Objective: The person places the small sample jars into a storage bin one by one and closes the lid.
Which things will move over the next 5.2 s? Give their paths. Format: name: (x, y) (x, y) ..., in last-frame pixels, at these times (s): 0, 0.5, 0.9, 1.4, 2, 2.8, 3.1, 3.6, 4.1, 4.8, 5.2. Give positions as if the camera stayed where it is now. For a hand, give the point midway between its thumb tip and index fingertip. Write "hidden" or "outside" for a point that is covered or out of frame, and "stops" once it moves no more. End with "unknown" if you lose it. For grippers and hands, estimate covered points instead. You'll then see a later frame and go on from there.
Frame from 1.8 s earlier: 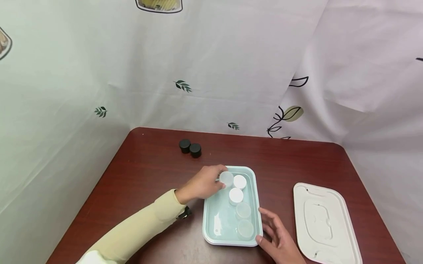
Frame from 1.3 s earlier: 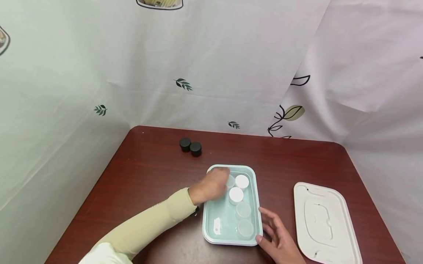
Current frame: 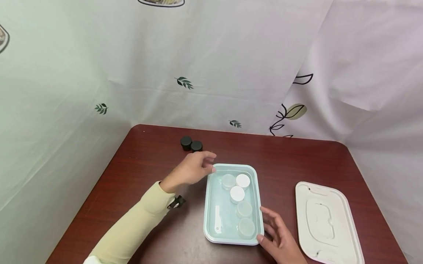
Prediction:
small black sample jar: (186, 143) (186, 143) (186, 143) (186, 143) (186, 143) (183, 143) (182, 142) (196, 155) (217, 179) (226, 190) (229, 195)
left hand: (212, 163) (191, 144) (179, 138) (181, 141) (180, 142) (176, 140) (174, 140) (190, 154) (214, 178) (224, 191) (224, 196)

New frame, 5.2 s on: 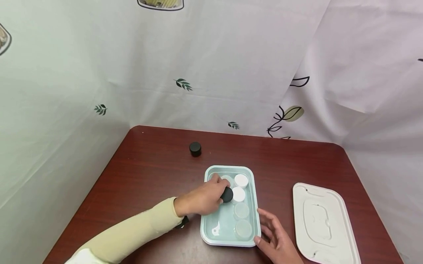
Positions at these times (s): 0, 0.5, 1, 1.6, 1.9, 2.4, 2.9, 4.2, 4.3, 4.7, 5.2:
small black sample jar: (195, 149) (195, 149) (195, 149) (195, 149) (195, 149) (193, 149) (194, 148) (201, 157) (204, 162) (217, 188) (225, 210)
left hand: (222, 197) (220, 200) (220, 199) (200, 156) (186, 145) (187, 145) (191, 147) (198, 156) (202, 161) (217, 190) (225, 212)

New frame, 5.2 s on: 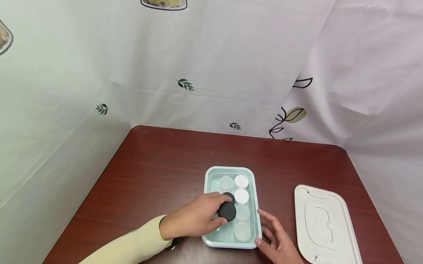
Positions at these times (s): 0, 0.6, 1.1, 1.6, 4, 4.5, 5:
white plastic bin lid: (325, 224) (325, 224) (325, 224) (325, 224) hidden (333, 215) (317, 200)

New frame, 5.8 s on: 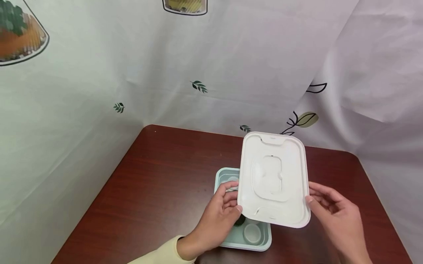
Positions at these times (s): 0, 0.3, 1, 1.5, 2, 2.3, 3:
white plastic bin lid: hidden (263, 174) (257, 161) (262, 162) (260, 173) (253, 187) (243, 204)

